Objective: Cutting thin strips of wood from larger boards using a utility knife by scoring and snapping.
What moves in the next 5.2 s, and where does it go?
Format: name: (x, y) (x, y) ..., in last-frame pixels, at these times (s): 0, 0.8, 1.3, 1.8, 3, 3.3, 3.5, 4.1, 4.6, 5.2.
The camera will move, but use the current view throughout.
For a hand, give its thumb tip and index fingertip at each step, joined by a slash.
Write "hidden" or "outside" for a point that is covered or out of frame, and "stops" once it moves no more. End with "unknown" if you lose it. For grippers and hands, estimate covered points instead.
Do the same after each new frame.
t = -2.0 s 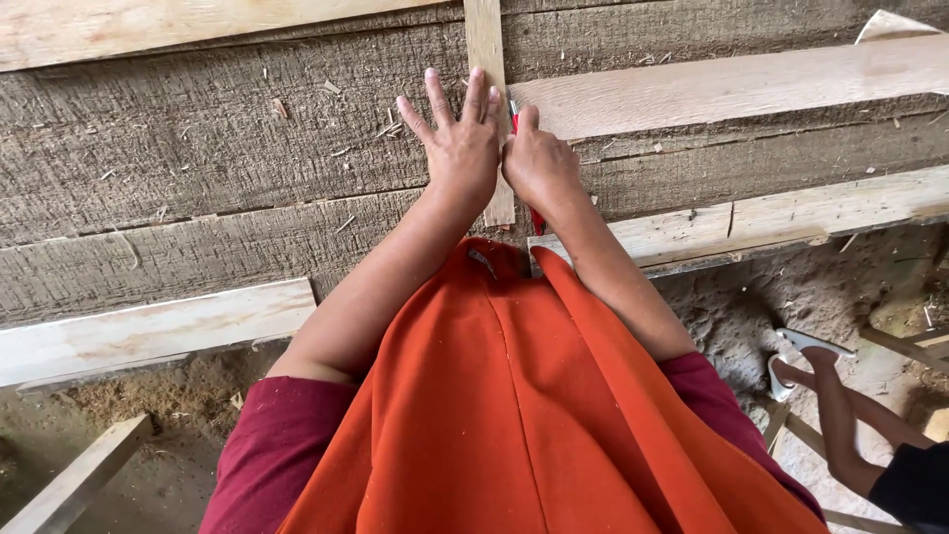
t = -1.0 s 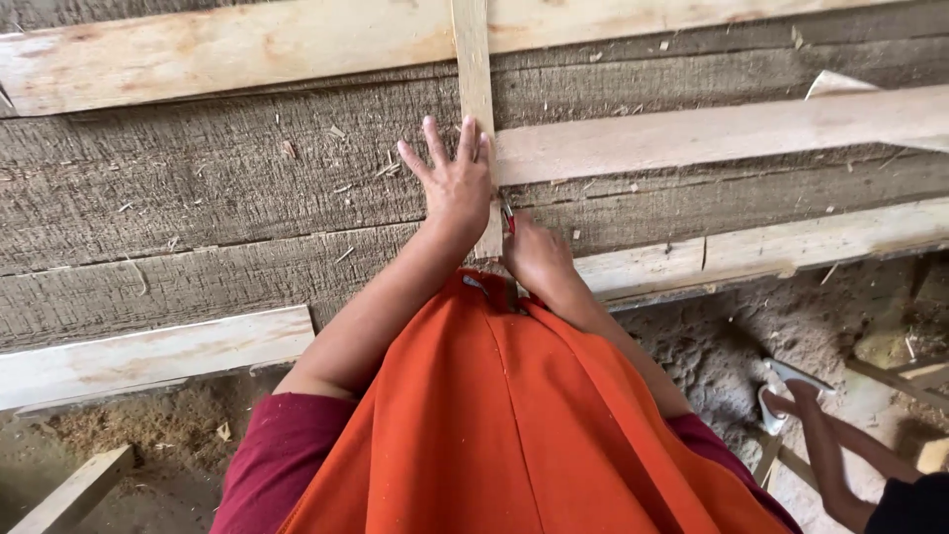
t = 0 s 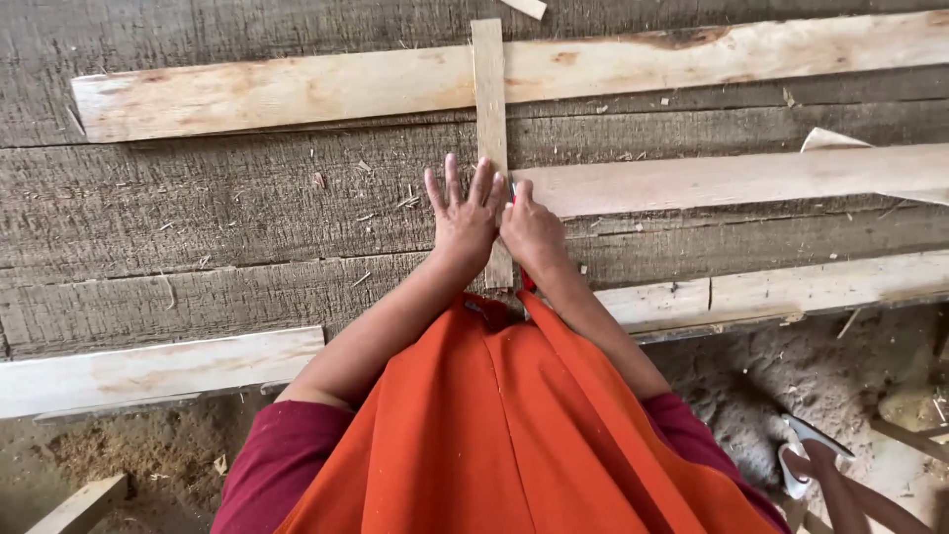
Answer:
red utility knife: (520, 231) (512, 241) (526, 230) (524, 239) (523, 236) (525, 243) (523, 262) (542, 220) (533, 215) (563, 174)
narrow wooden straightedge: (492, 151) (492, 152) (490, 153) (492, 152) (493, 153) (492, 152) (491, 150) (490, 146) (467, 100) (430, 124)
left hand: (489, 228)/(498, 178) (486, 230)/(498, 182) (492, 229)/(499, 181) (472, 226)/(498, 183) (488, 221)/(498, 183) (484, 221)/(497, 181) (485, 222)/(498, 179) (499, 218)/(496, 172) (449, 195)/(448, 122) (497, 215)/(504, 191)
right hand: (512, 205)/(517, 198) (528, 250)/(522, 237) (526, 229)/(530, 225) (513, 207)/(517, 202) (509, 201)/(518, 196) (508, 211)/(516, 205) (513, 225)/(514, 233) (537, 215)/(544, 209) (520, 210)/(531, 204) (553, 186)/(568, 135)

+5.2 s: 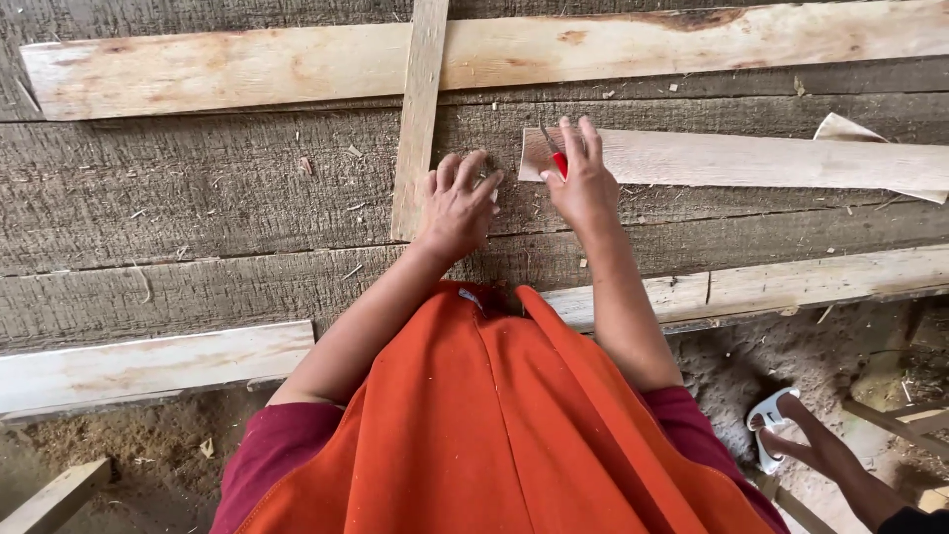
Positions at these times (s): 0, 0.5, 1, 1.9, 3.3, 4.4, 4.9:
red utility knife: (559, 162) (524, 177) (514, 178) (516, 206) (480, 266) (478, 276) (506, 236)
narrow wooden straightedge: (420, 107) (421, 81) (450, 120) stops
long pinkish veneer strip: (741, 162) (716, 187) (692, 206) (668, 279) (598, 343) (581, 353) (605, 339)
left hand: (491, 204)/(498, 179) (431, 153)/(416, 112) (457, 204)/(458, 202) (421, 235)/(420, 234) (470, 295)/(470, 261) (466, 297)/(463, 258) (462, 292)/(462, 260)
right hand: (548, 175)/(565, 121) (522, 198)/(519, 185) (518, 196)/(518, 186) (507, 234)/(517, 216) (484, 282)/(476, 251) (480, 291)/(472, 253) (504, 254)/(498, 239)

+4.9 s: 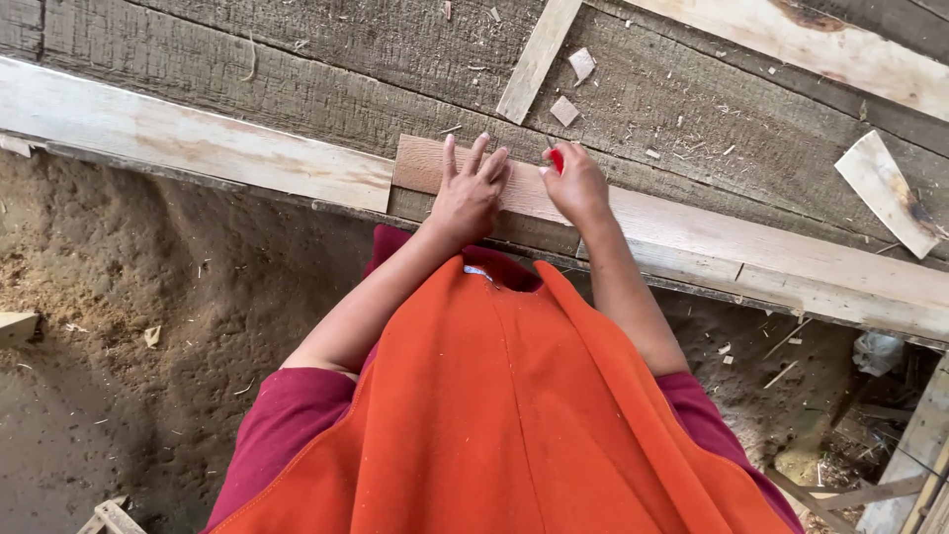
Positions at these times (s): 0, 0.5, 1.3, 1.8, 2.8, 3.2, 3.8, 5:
red utility knife: (556, 159) (576, 158) (527, 100) (576, 209) (563, 222) (579, 216) (575, 204) (569, 207)
narrow wooden straightedge: (546, 42) (546, 42) outside (573, 91) (551, 115) (555, 120) (556, 113) (549, 115)
long pinkish veneer strip: (682, 224) (677, 214) (697, 248) (682, 243) (673, 201) (670, 199) (668, 193) (657, 194)
left hand: (492, 203)/(505, 168) (497, 189)/(527, 168) (497, 200)/(509, 187) (498, 191)/(506, 180) (540, 192)/(543, 144) (549, 175)/(547, 134) (545, 183)/(548, 138) (543, 191)/(554, 140)
right hand: (548, 175)/(545, 160) (573, 182)/(567, 168) (504, 111)/(559, 60) (546, 202)/(574, 185) (542, 232)/(544, 228) (556, 224)/(555, 221) (553, 209)/(554, 209) (547, 219)/(557, 208)

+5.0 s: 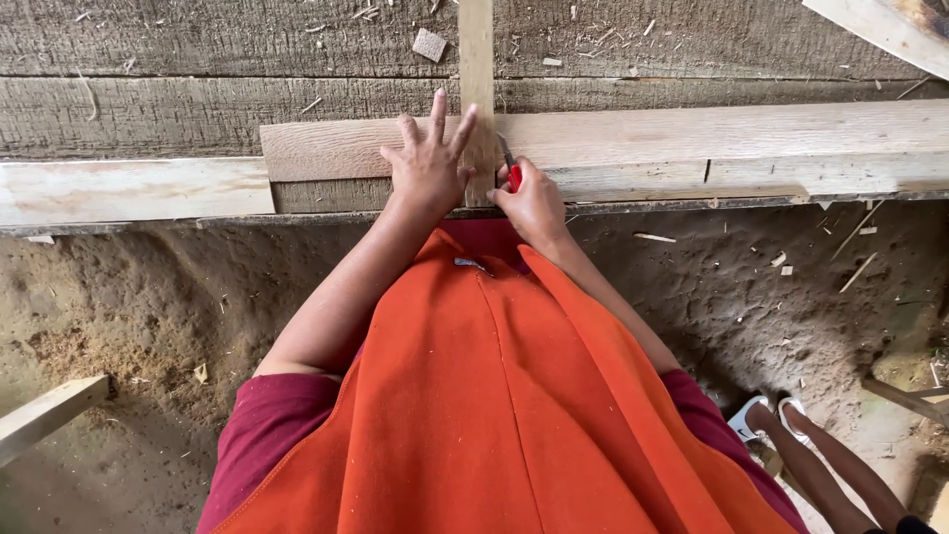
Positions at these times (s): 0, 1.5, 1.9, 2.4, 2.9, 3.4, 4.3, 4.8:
right hand: (493, 197)/(502, 181) (493, 202)/(504, 194) (492, 202)/(504, 195) (495, 202)/(506, 194) (496, 203)/(502, 193) (498, 202)/(504, 194) (495, 156)/(508, 158) (494, 157)/(503, 156)

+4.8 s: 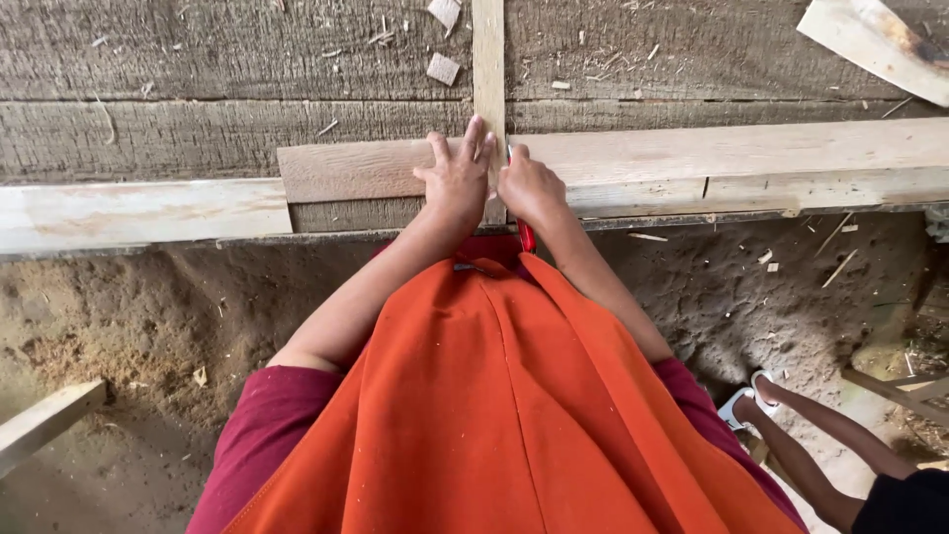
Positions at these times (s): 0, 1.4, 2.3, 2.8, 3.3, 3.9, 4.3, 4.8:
red utility knife: (520, 200) (522, 187) (523, 202) (514, 216) (521, 195) (522, 201) (515, 222) (524, 203)
long pinkish veneer strip: (620, 154) (633, 149) (630, 153) (627, 149) (629, 153) (628, 154) (633, 144) (642, 151)
left hand: (484, 192)/(488, 137) (493, 189)/(489, 136) (483, 184)/(494, 138) (491, 190)/(489, 138) (490, 191)/(490, 139) (468, 175)/(492, 137) (490, 185)/(489, 135) (490, 189)/(491, 139)
right hand: (504, 169)/(512, 168) (516, 171)/(524, 167) (513, 164)/(518, 167) (519, 213)/(519, 210) (516, 170)/(525, 165) (511, 176)/(518, 178) (524, 223)/(525, 209) (506, 159)/(515, 157)

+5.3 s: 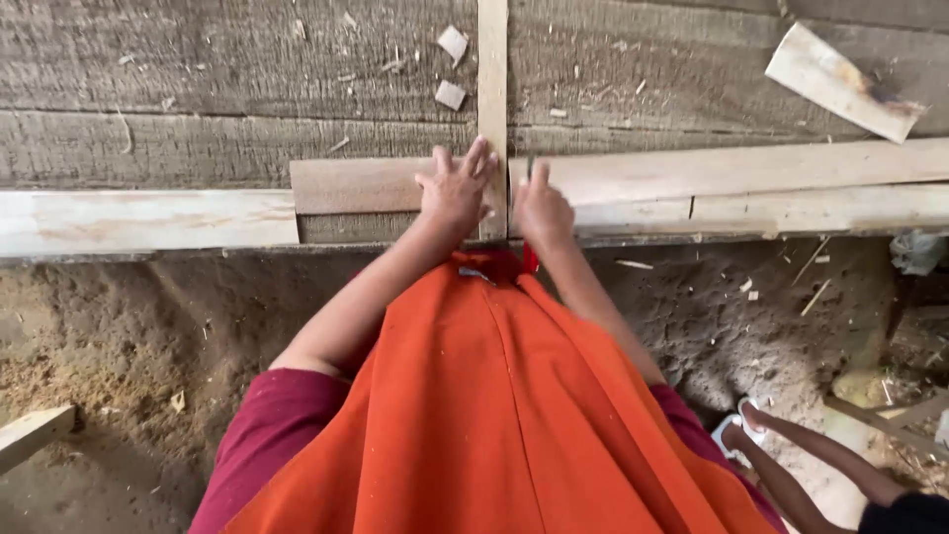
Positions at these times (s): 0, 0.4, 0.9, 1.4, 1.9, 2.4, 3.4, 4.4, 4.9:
red utility knife: (529, 212) (540, 193) (528, 171) (557, 183) (532, 176) (509, 184) (547, 182) (533, 196) (517, 186)
narrow wooden straightedge: (492, 104) (513, 115) (526, 121) (532, 125) (576, 103) stops
long pinkish veneer strip: (727, 171) (759, 194) (769, 178) stops
short pinkish veneer piece: (397, 184) (422, 191) (429, 196) (430, 200) (438, 199) (438, 201) stops
left hand: (485, 208)/(490, 157) (460, 209)/(477, 155) (466, 209)/(479, 176) (469, 208)/(480, 175) (466, 200)/(475, 175) (450, 216)/(463, 182) (445, 218)/(461, 192) (461, 215)/(473, 191) (446, 218)/(448, 188)
right hand: (529, 180)/(534, 177) (527, 195)/(544, 178) (523, 196)/(536, 167) (538, 191)/(558, 161) (521, 198)/(534, 173) (501, 207)/(513, 183) (541, 209)/(550, 184) (526, 216)/(536, 205) (505, 216)/(519, 182)

